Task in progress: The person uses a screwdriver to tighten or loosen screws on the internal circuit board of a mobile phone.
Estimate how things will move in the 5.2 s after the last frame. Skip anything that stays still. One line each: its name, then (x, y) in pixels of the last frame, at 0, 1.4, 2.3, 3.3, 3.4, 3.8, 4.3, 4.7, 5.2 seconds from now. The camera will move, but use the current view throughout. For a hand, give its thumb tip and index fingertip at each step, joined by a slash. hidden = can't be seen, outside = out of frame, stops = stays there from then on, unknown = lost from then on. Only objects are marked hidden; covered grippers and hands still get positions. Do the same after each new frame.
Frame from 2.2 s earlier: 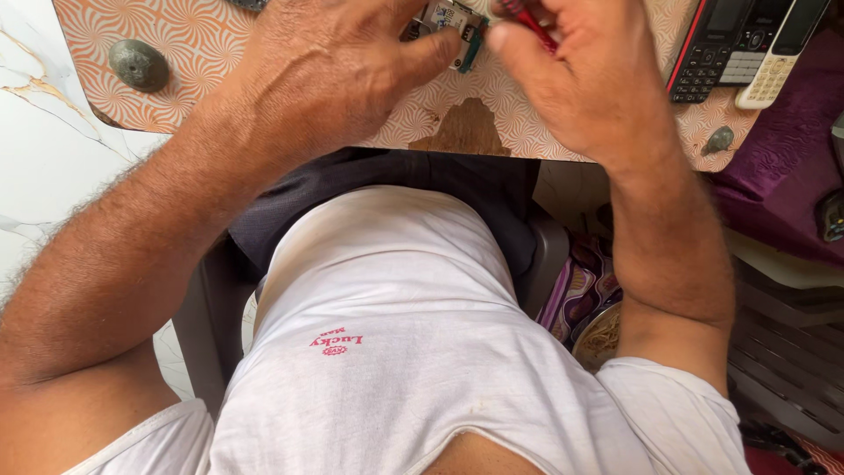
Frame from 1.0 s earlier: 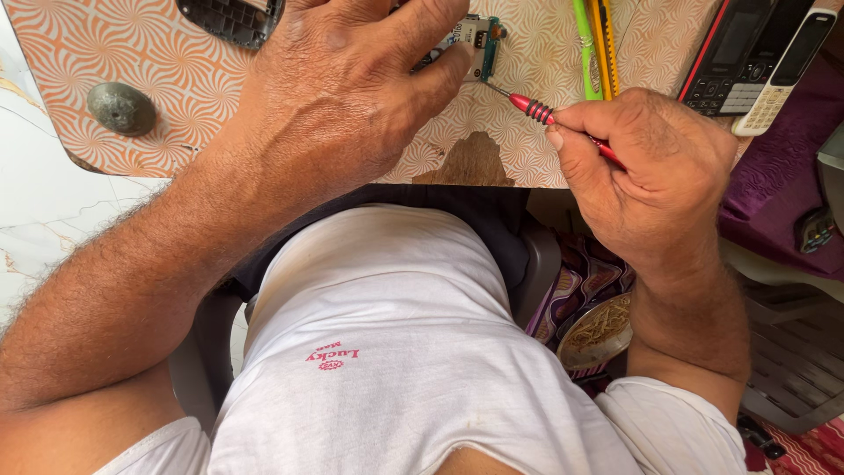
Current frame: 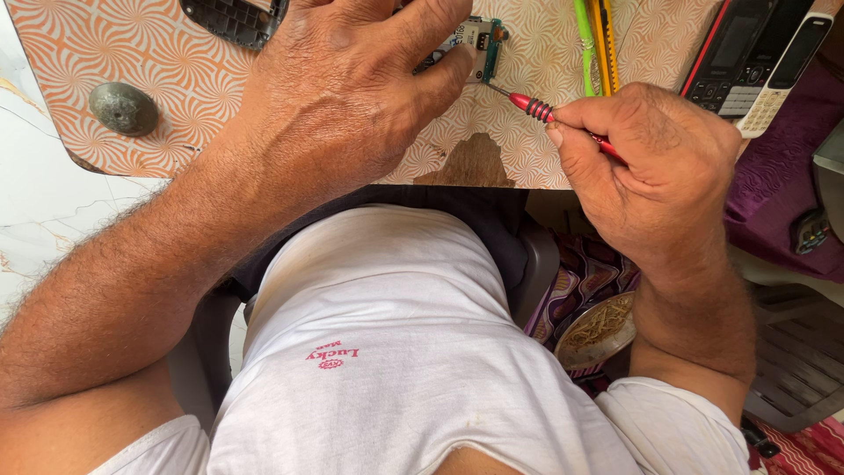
red precision screwdriver: (549, 115) hidden hidden hidden hidden hidden hidden hidden (551, 155)
phone circuit board: (458, 44) (460, 39) hidden hidden hidden (498, 46) (451, 90) (454, 82) (468, 90)
left hand: (420, 104)/(446, 66) (428, 85)/(461, 70) (436, 85)/(472, 73) (424, 86)/(465, 86) (429, 88)/(469, 87) (452, 87)/(473, 76) (417, 136)/(442, 108) (412, 128)/(441, 99) (409, 121)/(428, 100)
right hand: (556, 119)/(566, 117) (514, 112)/(523, 89) (479, 86)/(494, 63) (461, 94)/(469, 58) (472, 100)/(478, 55) (538, 90)/(537, 89) (509, 160)/(536, 138) (536, 145)/(538, 132) (506, 134)/(523, 124)

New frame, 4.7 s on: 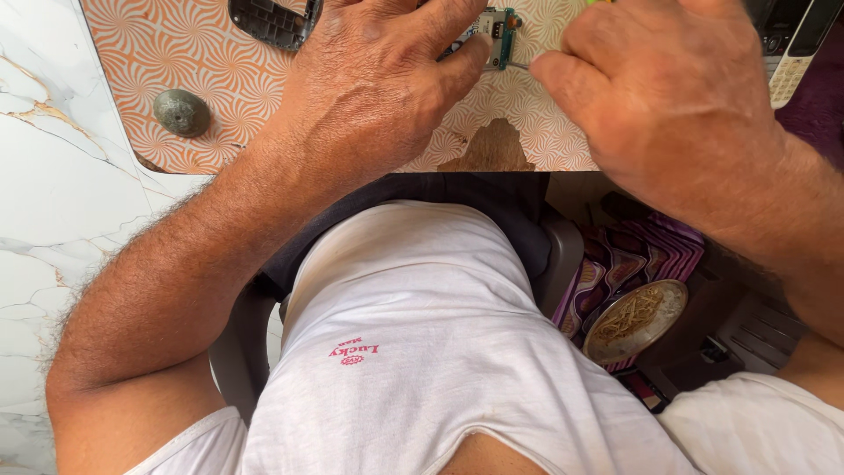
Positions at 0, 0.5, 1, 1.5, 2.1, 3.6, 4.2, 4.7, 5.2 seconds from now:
red precision screwdriver: hidden (575, 100) (505, 108) (500, 102) (546, 81) (607, 43) (614, 78) (606, 77) (602, 74)
left hand: (438, 83)/(465, 52) (436, 72)/(453, 50) (448, 85)/(454, 50) (443, 84)/(449, 52) (439, 82)/(445, 49) (430, 62)/(450, 26) stops
right hand: (560, 88)/(561, 74) (530, 85)/(547, 70) (490, 86)/(520, 72) (484, 105)/(512, 71) (526, 69)/(531, 64) (619, 87)/(616, 50) (570, 95)/(682, 42) (561, 80)/(708, 57) (558, 79)/(697, 52)

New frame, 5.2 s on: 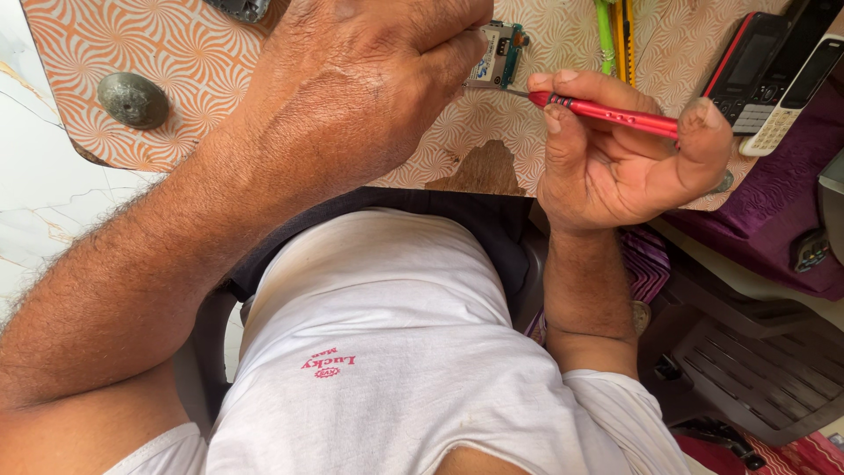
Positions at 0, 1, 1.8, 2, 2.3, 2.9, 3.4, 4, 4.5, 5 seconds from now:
red precision screwdriver: (604, 113) (566, 125) (587, 124) (581, 126) (560, 131) (560, 131) (563, 128) (558, 114) (610, 84) (614, 48)
phone circuit board: (488, 55) (478, 60) (480, 58) (479, 58) (479, 59) (480, 59) (482, 60) (483, 58) (488, 60) (452, 90)
left hand: (435, 83)/(462, 47) (443, 85)/(457, 47) (435, 84)/(455, 46) (434, 84)/(457, 42) (435, 83)/(458, 46) (434, 86)/(458, 52) (437, 85)/(459, 47) (439, 81)/(456, 49) (444, 83)/(466, 49) (469, 126)/(473, 94)
right hand: (558, 110)/(700, 108) (543, 143)/(643, 124) (561, 128)/(680, 125) (557, 130)/(672, 123) (552, 175)/(622, 155) (573, 170)/(620, 134) (578, 154)/(634, 121) (568, 132)/(644, 105) (638, 86)/(735, 52) (672, 44)/(725, 0)

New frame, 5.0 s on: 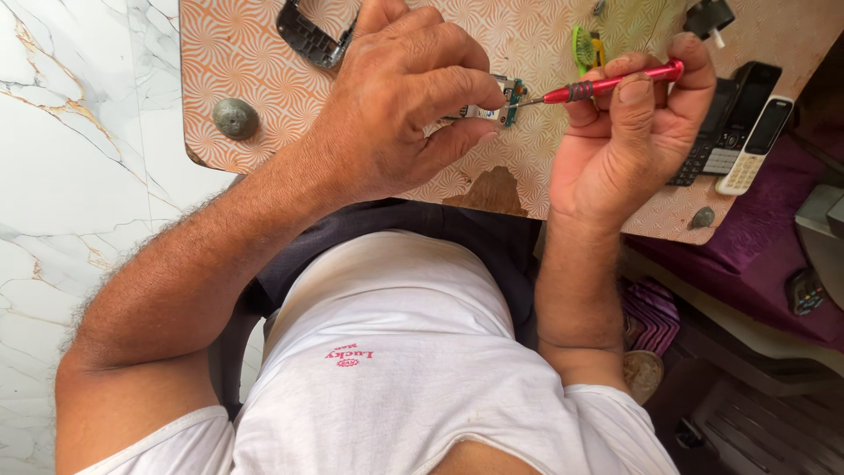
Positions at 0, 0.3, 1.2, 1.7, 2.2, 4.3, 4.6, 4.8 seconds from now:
red precision screwdriver: (596, 87) (592, 81) (599, 133) (599, 126) (600, 117) (606, 146) (542, 94) (526, 90)
phone circuit board: (467, 108) (456, 100) (492, 94) (493, 93) (495, 91) hidden (401, 95) (433, 110)
left hand: (480, 138)/(483, 109) (484, 123)/(481, 104) (472, 101)/(471, 102) stops
right hand: (641, 82)/(680, 52) (631, 80)/(670, 49) (631, 154)/(725, 137) (627, 144)/(717, 124) (614, 133)/(721, 106) (621, 140)/(716, 124) (562, 72)/(615, 42) (542, 62)/(583, 23)

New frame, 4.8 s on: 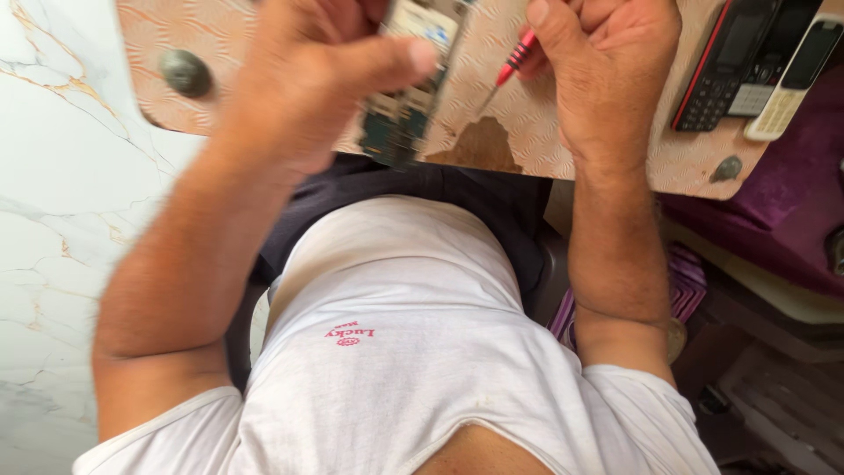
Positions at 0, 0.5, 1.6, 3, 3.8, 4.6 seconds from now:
red precision screwdriver: (525, 46) (540, 41) outside (508, 9) stops
phone circuit board: (411, 73) (431, 70) (434, 16) (475, 24) (471, 30) (468, 29)
left hand: (423, 57)/(420, 22) (441, 66)/(437, 16) (447, 12)/outside (467, 31)/outside (466, 33)/outside (459, 27)/outside
right hand: (541, 11)/outside outside outside (514, 12)/(513, 1) (509, 30)/(514, 18) (506, 30)/(512, 22)

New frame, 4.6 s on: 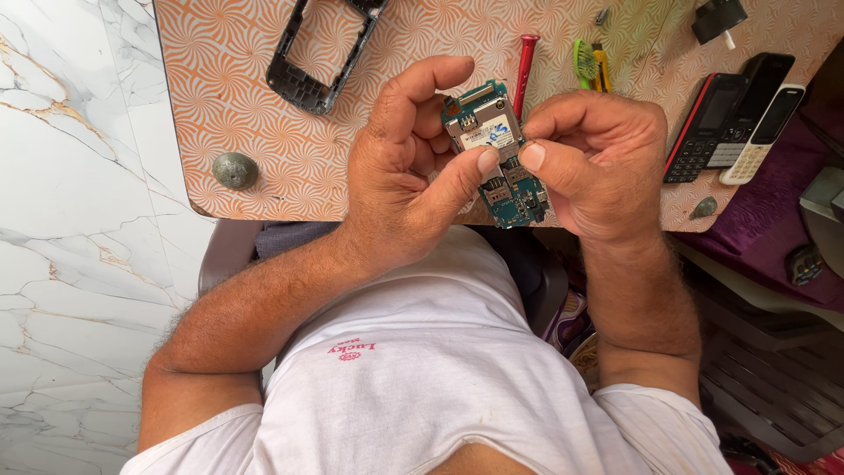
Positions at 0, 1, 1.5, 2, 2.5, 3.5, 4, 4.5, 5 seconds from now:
red precision screwdriver: (521, 90) (521, 90) (521, 90) (521, 90) (521, 90) (526, 105) (542, 124) (654, 87) (622, 142)
phone circuit board: (494, 153) (498, 157) (508, 160) (505, 157) (505, 158) (465, 134) (472, 141) (460, 145) (457, 143)
left hand: (488, 158)/(456, 75) (490, 165)/(471, 92) (496, 174)/(486, 133) (499, 175)/(489, 131) (502, 175)/(489, 128) (459, 145)/(439, 113) (464, 148)/(444, 106) (463, 156)/(453, 111) (458, 155)/(449, 116)
right hand: (528, 150)/(533, 140) (520, 181)/(534, 160) (520, 183)/(539, 163) (527, 175)/(536, 152) (525, 170)/(531, 146) (522, 100)/(553, 104) (564, 76)/(569, 103) (691, 85)/(789, 27) (635, 148)/(764, 121)

